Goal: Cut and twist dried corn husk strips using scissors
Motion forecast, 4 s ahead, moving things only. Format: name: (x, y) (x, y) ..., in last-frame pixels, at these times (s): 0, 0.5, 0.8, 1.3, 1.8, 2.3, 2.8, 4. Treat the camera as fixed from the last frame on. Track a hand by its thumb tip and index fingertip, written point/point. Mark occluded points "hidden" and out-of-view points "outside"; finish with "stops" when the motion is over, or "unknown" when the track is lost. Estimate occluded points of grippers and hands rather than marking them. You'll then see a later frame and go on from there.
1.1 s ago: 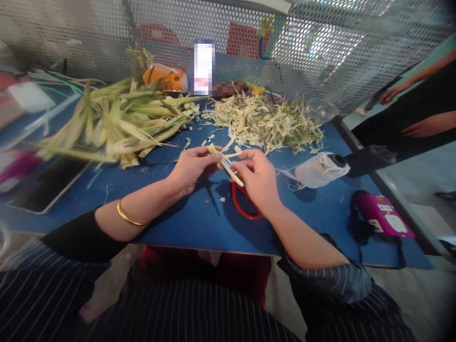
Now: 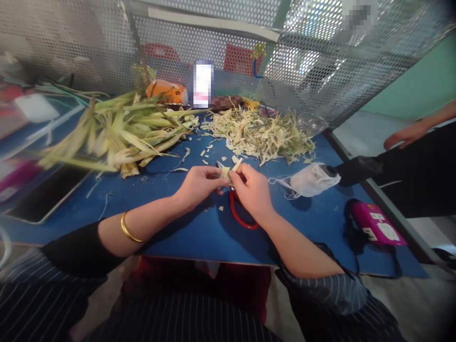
small woven piece of pale corn husk strips: (226, 173) (223, 169) (224, 171) (226, 173) (226, 173) (226, 175) (228, 179) (231, 196)
left hand: (234, 180)/(234, 178) (227, 174)/(224, 168) (226, 178)/(221, 170) (227, 180)/(222, 171) (228, 178)/(224, 174) (229, 180)/(225, 174) (233, 186)/(231, 182) (241, 203)/(233, 208)
right hand: (231, 173)/(235, 180) (231, 175)/(231, 171) (230, 175)/(230, 170) (233, 169)/(235, 171) (231, 175)/(231, 175) (232, 176)/(231, 177) (230, 176)/(238, 171) (226, 178)/(228, 184)

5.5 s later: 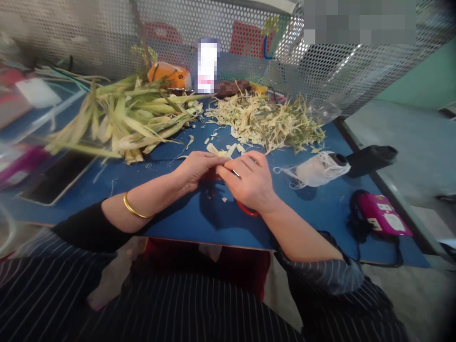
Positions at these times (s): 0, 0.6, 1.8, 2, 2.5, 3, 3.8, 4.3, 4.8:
small woven piece of pale corn husk strips: (224, 158) (226, 157) (224, 155) (228, 162) (233, 167) (232, 174) (229, 166) (228, 163) (229, 161)
left hand: (233, 160)/(227, 164) (232, 159)/(229, 163) (232, 156)/(227, 157) (232, 161)/(228, 165) (238, 167)/(229, 174) (240, 179)/(238, 183) (235, 158)/(233, 174) (234, 164)/(230, 168) (234, 160)/(228, 165)
right hand: (228, 173)/(217, 170) (225, 180)/(212, 179) (230, 167)/(233, 182) (248, 148)/(238, 162) (238, 157)/(238, 163) (230, 163)/(230, 166) (252, 164)/(256, 137) (229, 170)/(236, 177) (235, 165)/(240, 172)

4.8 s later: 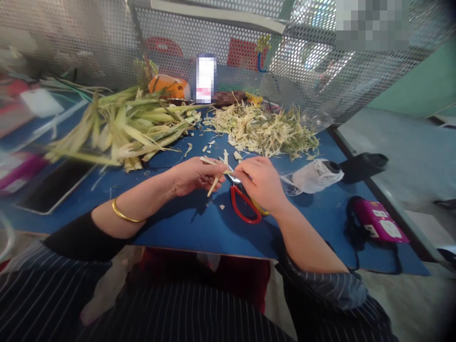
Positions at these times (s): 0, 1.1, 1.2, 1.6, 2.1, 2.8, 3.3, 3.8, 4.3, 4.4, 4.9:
small woven piece of pale corn husk strips: (226, 169) (225, 154) (225, 156) (223, 159) (231, 173) (226, 167) (225, 159) (222, 155) (229, 170) (229, 170) (233, 174)
left hand: (230, 168)/(225, 172) (228, 158)/(225, 152) (230, 161)/(225, 154) (227, 161)/(227, 158) (236, 174)/(235, 178) (233, 168)/(231, 169) (229, 162)/(227, 158) (227, 166)/(225, 154) (224, 176)/(232, 174) (224, 175)/(232, 174) (235, 180)/(228, 179)
right hand: (231, 173)/(236, 179) (223, 172)/(224, 183) (221, 173)/(223, 186) (223, 178)/(226, 188) (236, 163)/(234, 168) (230, 171)/(232, 179) (223, 175)/(227, 184) (228, 171)/(234, 167) (229, 172)/(229, 167) (230, 172)/(231, 169) (229, 173)/(234, 177)

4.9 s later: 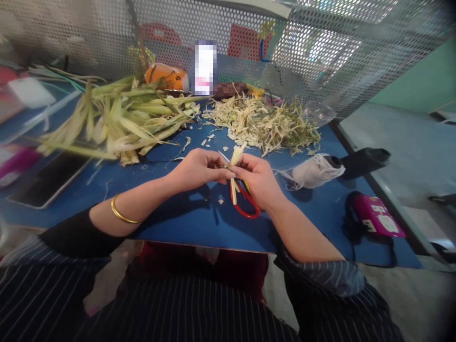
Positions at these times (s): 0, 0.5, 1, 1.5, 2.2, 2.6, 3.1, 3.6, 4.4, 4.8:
small woven piece of pale corn husk strips: (232, 168) (234, 167) (234, 165) (232, 161) (234, 162) (228, 154) (232, 151) (226, 157) (229, 170) (230, 182)
left hand: (235, 175)/(227, 174) (235, 166)/(226, 175) (230, 166)/(231, 163) (231, 160)/(230, 168) (233, 163)/(232, 170) (228, 152)/(222, 169) (225, 152)/(227, 150) (229, 158)/(229, 152) (234, 168)/(234, 166) (237, 181)/(236, 186)
right hand: (228, 167)/(234, 171) (233, 164)/(235, 168) (238, 157)/(238, 167) (231, 165)/(229, 157) (232, 163)/(234, 161) (232, 163)/(234, 157) (236, 160)/(233, 168) (230, 166)/(233, 171) (236, 159)/(236, 163) (228, 167)/(226, 168)

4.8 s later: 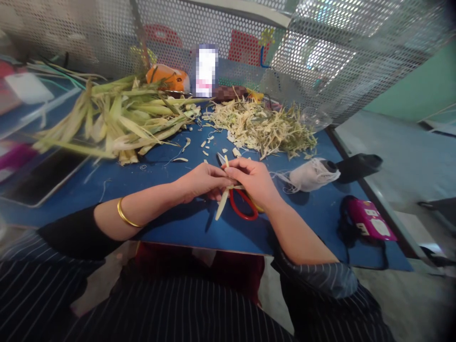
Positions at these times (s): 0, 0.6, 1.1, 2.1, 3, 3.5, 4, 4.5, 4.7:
small woven piece of pale corn husk strips: (229, 183) (227, 161) (227, 158) (218, 154) (222, 158) (221, 165) (219, 160) (224, 169) (221, 158)
left hand: (236, 183)/(235, 188) (230, 165)/(234, 160) (228, 162)/(230, 157) (221, 156)/(219, 152) (216, 143)/(222, 152) (229, 163)/(228, 167) (225, 155)/(223, 162) (229, 166)/(228, 170) (227, 158)/(225, 158)
right hand: (228, 169)/(226, 170) (251, 157)/(247, 159) (215, 171)/(217, 184) (220, 172)/(223, 181) (230, 162)/(227, 165) (229, 165)/(226, 165) (250, 145)/(241, 150) (242, 152)/(238, 158) (235, 158)/(232, 159)

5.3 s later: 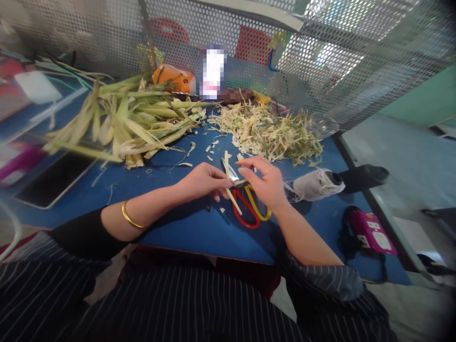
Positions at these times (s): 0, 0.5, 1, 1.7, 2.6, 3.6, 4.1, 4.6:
small woven piece of pale corn husk strips: (231, 184) (227, 171) (227, 171) (230, 171) (224, 166) (229, 169) stops
left hand: (236, 184)/(234, 191) (226, 171)/(228, 179) (232, 171)/(236, 171) (233, 171)/(235, 168) (227, 167)/(222, 159) (232, 171)/(231, 167) stops
right hand: (240, 170)/(237, 168) (239, 179)/(234, 177) (230, 183)/(223, 182) (234, 174)/(234, 178) (231, 185)/(221, 182) (239, 171)/(241, 169) (233, 174)/(235, 172) (233, 175)/(232, 173)

